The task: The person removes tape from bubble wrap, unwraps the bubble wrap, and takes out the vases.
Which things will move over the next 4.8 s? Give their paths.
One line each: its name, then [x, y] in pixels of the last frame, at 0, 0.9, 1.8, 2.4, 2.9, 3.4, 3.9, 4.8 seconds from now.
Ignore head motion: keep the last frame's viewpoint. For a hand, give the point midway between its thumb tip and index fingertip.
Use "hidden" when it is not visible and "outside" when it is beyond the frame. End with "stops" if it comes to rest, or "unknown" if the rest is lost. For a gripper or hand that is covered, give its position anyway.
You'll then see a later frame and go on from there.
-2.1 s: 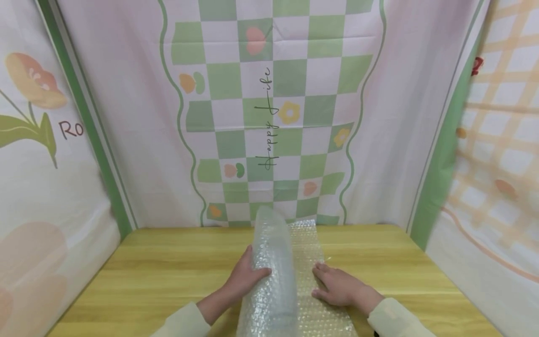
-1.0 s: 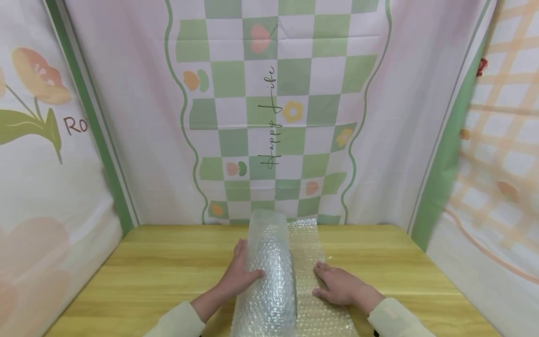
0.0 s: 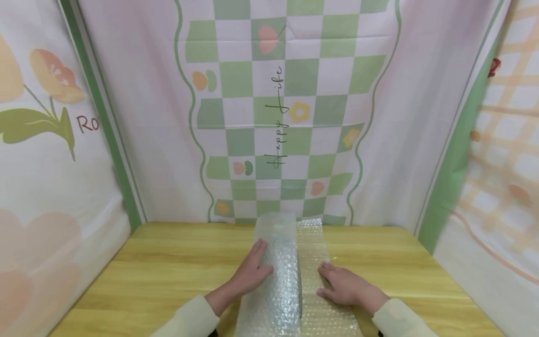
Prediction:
clear bubble wrap sheet: [293, 281] [292, 281] [291, 281] [286, 280] [281, 281] [278, 281] [277, 281] [269, 280]
left hand: [280, 252] [287, 255] [277, 250] [261, 247] [247, 253] [242, 254] [239, 250] [224, 256]

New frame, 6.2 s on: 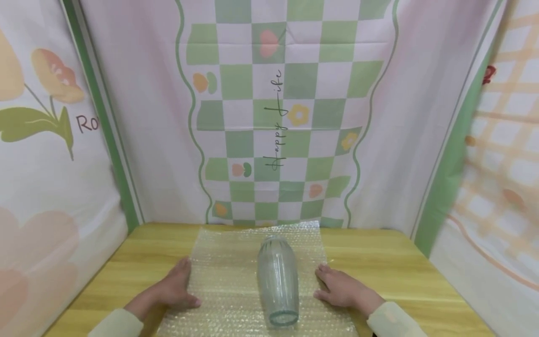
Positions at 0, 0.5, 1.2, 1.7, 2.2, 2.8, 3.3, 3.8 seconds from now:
right hand: [326, 283] [326, 283] [326, 283] [326, 281] [327, 279] [315, 257] [301, 250] [288, 254]

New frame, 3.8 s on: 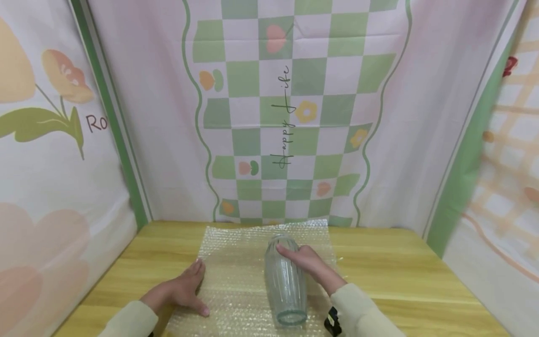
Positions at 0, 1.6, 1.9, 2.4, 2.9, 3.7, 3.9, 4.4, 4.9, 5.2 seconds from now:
ribbed clear glass vase: [286, 279] [286, 279] [289, 277] [302, 258] [322, 241] [360, 235] [373, 235] [402, 238] [430, 246] [443, 251]
right hand: [296, 254] [295, 254] [299, 253] [319, 233] [343, 218] [382, 219] [390, 220] [424, 223] [448, 232] [460, 237]

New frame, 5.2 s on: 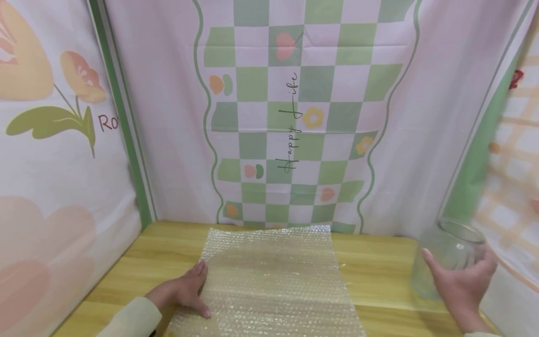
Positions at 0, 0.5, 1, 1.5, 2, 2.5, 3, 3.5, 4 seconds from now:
ribbed clear glass vase: [446, 260] [456, 265] [462, 270] [461, 272] stops
right hand: [464, 246] [473, 252] [476, 254] [476, 258] [476, 259] [478, 262] [478, 262] [479, 263] [487, 261]

